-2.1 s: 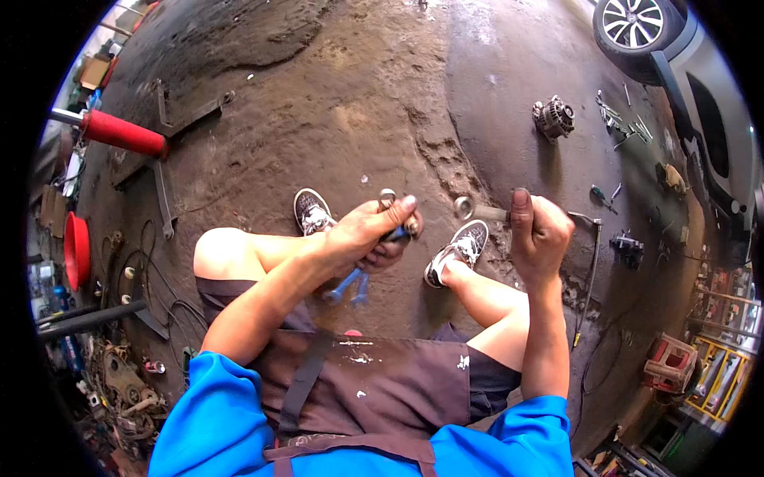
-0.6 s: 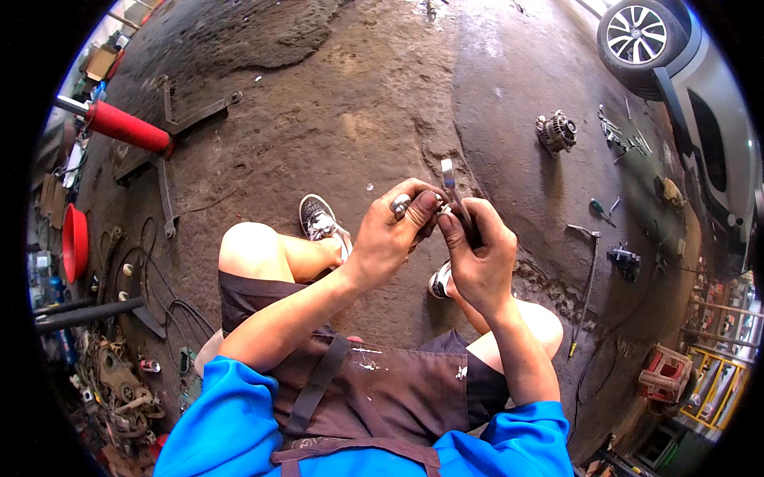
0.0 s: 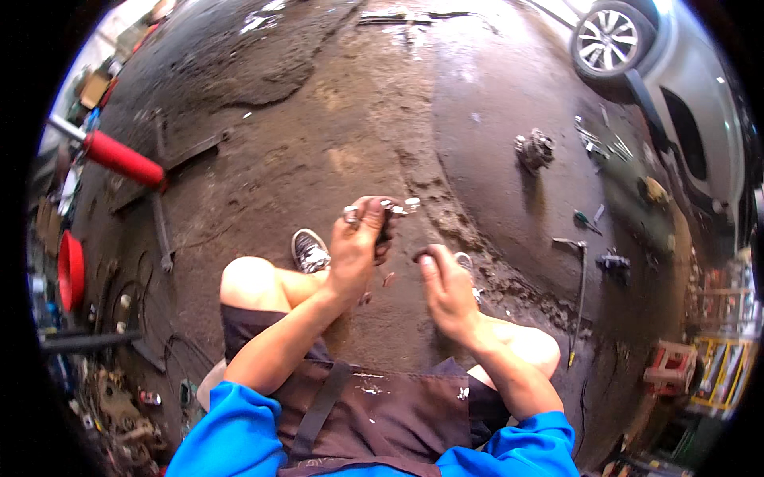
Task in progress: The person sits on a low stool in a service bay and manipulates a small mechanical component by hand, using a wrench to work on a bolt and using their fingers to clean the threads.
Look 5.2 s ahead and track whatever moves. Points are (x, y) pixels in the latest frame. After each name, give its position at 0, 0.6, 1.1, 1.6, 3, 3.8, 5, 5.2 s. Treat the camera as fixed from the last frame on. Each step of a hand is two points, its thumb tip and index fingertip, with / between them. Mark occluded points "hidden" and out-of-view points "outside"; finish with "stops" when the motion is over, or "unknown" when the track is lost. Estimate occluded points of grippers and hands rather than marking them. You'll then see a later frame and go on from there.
large silver combination wrench: (427, 248) (451, 249) (426, 266) (467, 254) (462, 259) (477, 262) (473, 270) (473, 272)
medium silver combination wrench: (356, 238) (377, 265) (393, 231) (391, 259) (385, 259) (387, 272) (383, 275) (382, 279)
small combination wrench: (381, 238) (380, 273) (417, 238) (393, 266) (375, 275) (382, 287) stops
small metal bolt fitting: (401, 209) (412, 237) (435, 211) (423, 228) (421, 245) (421, 274) (420, 279) (421, 280)
left hand: (376, 200)/(393, 208) (402, 220)/(416, 232) (427, 200)/(434, 206) (416, 214)/(430, 223) (417, 229)/(426, 240) (427, 265)/(410, 281) (424, 267)/(420, 279) (426, 269)/(421, 282)
right hand: (423, 259)/(423, 252) (448, 253)/(452, 241) (439, 249)/(415, 279) (457, 248)/(460, 256) (435, 251)/(445, 254) (453, 275)/(454, 272) (431, 286)/(438, 274) (432, 283)/(441, 277)

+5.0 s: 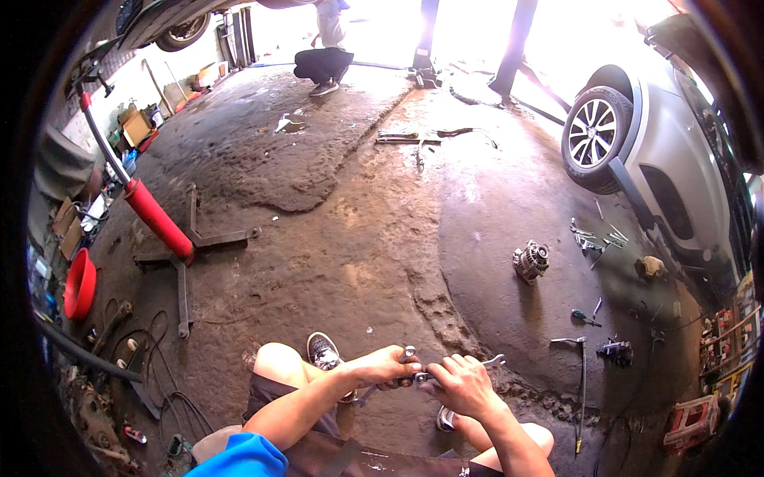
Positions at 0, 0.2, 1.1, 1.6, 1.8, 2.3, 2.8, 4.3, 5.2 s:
large silver combination wrench: (463, 370) (464, 371) (465, 372) (472, 362) (467, 365) (464, 370) (464, 374) (484, 364) (473, 360)
medium silver combination wrench: (388, 372) (387, 376) (397, 381) (398, 385) (393, 384) (393, 382) (393, 383) (399, 377) (404, 370)
small combination wrench: (382, 385) (384, 385) (397, 385) (394, 391) (389, 391) (388, 390) (393, 392) (395, 387) (400, 380)
small metal bolt fitting: (419, 377) (419, 378) (429, 374) (432, 370) (426, 376) (426, 374) (425, 378) (442, 370) (433, 350)
left hand: (422, 367)/(418, 377) (424, 369)/(420, 380) (430, 364)/(429, 375) (429, 362)/(433, 374) (427, 365)/(427, 377) (427, 363)/(420, 377) (428, 369)/(416, 380) (440, 361)/(436, 377) (432, 335)/(433, 359)
right hand: (427, 382)/(434, 373) (429, 381)/(437, 376) (431, 381)/(447, 376) (432, 378)/(447, 365) (424, 384)/(438, 370) (431, 384)/(428, 360) (431, 386)/(430, 365) (439, 375)/(456, 364) (438, 356)/(452, 358)

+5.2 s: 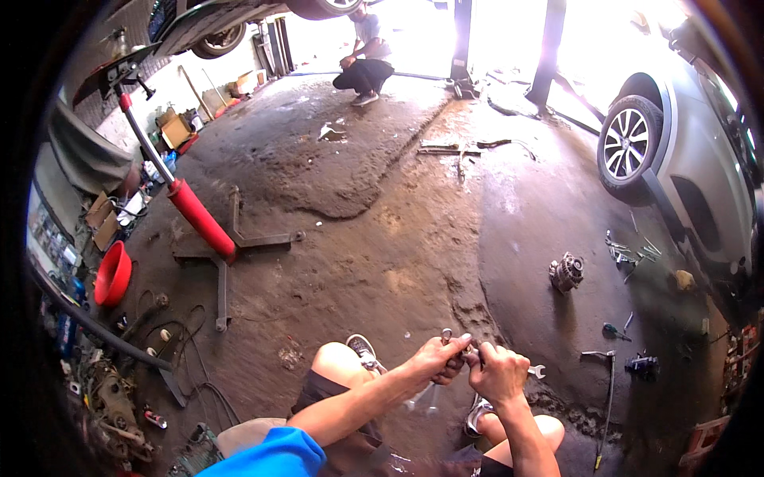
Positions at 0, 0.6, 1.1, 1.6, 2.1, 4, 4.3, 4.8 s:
large silver combination wrench: (505, 364) (479, 338) (478, 346) (478, 347) (474, 341) (485, 351) (489, 352) (499, 348)
medium silver combination wrench: (439, 370) (427, 355) (429, 361) (436, 349) (428, 345) (433, 357) stops
small combination wrench: (434, 379) (423, 361) (424, 376) (430, 379) (424, 367) (434, 361) stops
small metal bolt fitting: (468, 352) (457, 325) (459, 338) (464, 340) (458, 331) (456, 325) (465, 332) (469, 335)
left hand: (468, 337)/(468, 361) (446, 316)/(459, 325) (449, 325)/(462, 334) (455, 330)/(463, 337) (447, 316)/(460, 326) (444, 311)/(464, 321) (457, 322)/(470, 326) (456, 323)/(474, 326)
right hand: (472, 359)/(485, 361) (456, 334)/(465, 326) (458, 342)/(466, 339) (461, 340)/(466, 341) (453, 339)/(463, 329) (469, 346)/(478, 326) (473, 341)/(478, 328) (475, 340)/(478, 334)

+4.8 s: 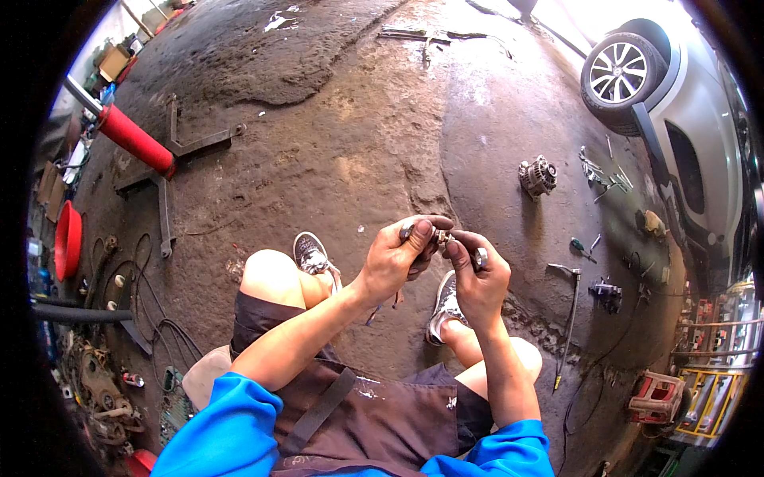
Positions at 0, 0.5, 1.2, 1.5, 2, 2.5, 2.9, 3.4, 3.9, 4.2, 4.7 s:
large silver combination wrench: (479, 258) (478, 255) (464, 266) (465, 266) (468, 259) (460, 263) (465, 254) (466, 257) (453, 258) (454, 256) (456, 252)
left hand: (427, 222)/(448, 227) (422, 214)/(443, 229) (423, 216)/(440, 229) (424, 216)/(439, 226) (423, 216)/(439, 229) (424, 216)/(438, 227) (423, 215)/(437, 226) (418, 215)/(435, 231) (426, 222)/(437, 236) stops
right hand: (449, 245)/(453, 237) (449, 239)/(457, 229) (444, 245)/(453, 238) (444, 244)/(454, 236) (442, 250)/(451, 238) (440, 247)/(448, 240) (437, 249)/(445, 242) (440, 248)/(451, 241) (436, 248)/(449, 239) (436, 248)/(443, 252) (440, 250)/(450, 250)

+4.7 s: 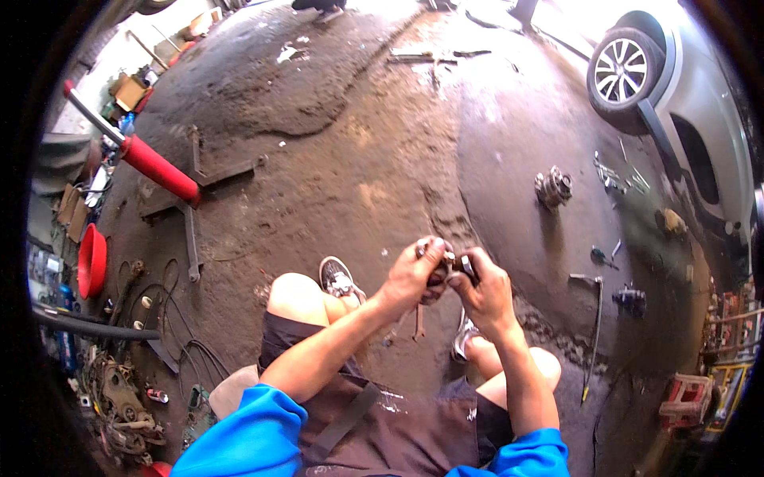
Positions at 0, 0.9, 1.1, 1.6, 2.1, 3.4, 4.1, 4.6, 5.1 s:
large silver combination wrench: (469, 268) (469, 298) (465, 295) (452, 305) (435, 281) (458, 290) (443, 274) (506, 265) (525, 272)
medium silver combination wrench: (420, 292) (406, 305) (398, 297) (396, 297) (394, 273) (414, 284) (405, 274) (395, 259) (413, 277)
small combination wrench: (418, 298) (395, 310) (386, 302) (385, 306) (394, 279) (415, 286) (407, 267) (397, 279) (417, 271)
small metal bolt fitting: (449, 256) (443, 280) (434, 271) (433, 269) (423, 244) (449, 236) (428, 214) (428, 236) (450, 259)
left hand: (440, 241)/(449, 257) (440, 259)/(445, 281) (428, 250)/(435, 272) (430, 246)/(429, 272) (416, 229)/(423, 248) (440, 243)/(452, 233) (417, 219)/(430, 219) (422, 240)/(426, 230) (441, 263)/(439, 242)
right hand: (453, 267)/(463, 267) (451, 286)/(452, 287) (461, 300)/(473, 307) (449, 301)/(451, 324) (435, 282)/(433, 306) (462, 286)/(461, 324) (446, 261)/(449, 296) (493, 267)/(477, 268) (534, 263)/(511, 270)

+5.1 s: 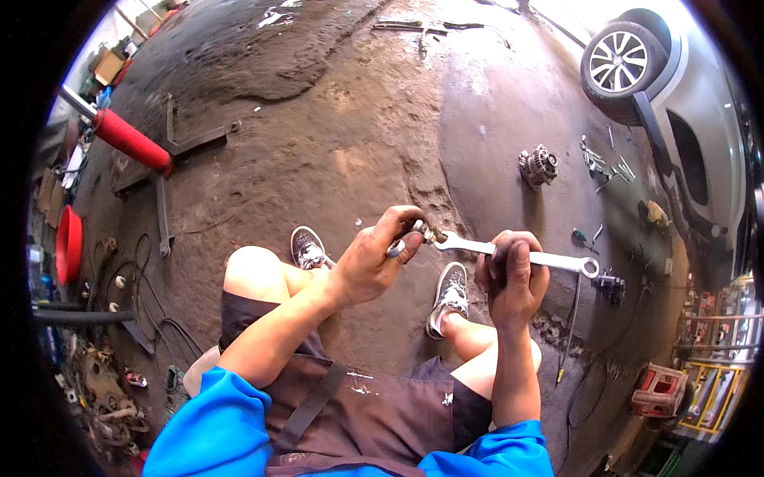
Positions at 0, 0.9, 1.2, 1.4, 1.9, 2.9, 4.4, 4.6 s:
large silver combination wrench: (516, 254) (505, 252) (460, 281) (478, 261) (416, 270) (486, 283) (419, 282) (460, 293)
medium silver combination wrench: (389, 253) (390, 260) (377, 244) (378, 255) (375, 255) (455, 258) (432, 288) (478, 283)
small combination wrench: (394, 246) (393, 252) (383, 247) (374, 257) (366, 251) (348, 226) (391, 237) (390, 253)
small metal bolt fitting: (431, 234) (421, 240) (410, 214) (407, 209) (394, 200) (355, 174) (412, 216) (418, 211)
left hand: (421, 239)/(420, 215) (417, 250)/(419, 224) (404, 213)/(410, 207) (390, 197)/(405, 200) (363, 178)/(394, 198) (340, 166)/(349, 169) (405, 213)/(406, 208) (405, 204)/(414, 206)
right hand: (526, 245)/(500, 250) (497, 239)/(479, 252) (439, 268)/(439, 264) (463, 248)/(453, 246) (400, 264)/(406, 274) (452, 299)/(456, 296) (413, 253)/(423, 239) (447, 247)/(452, 248)

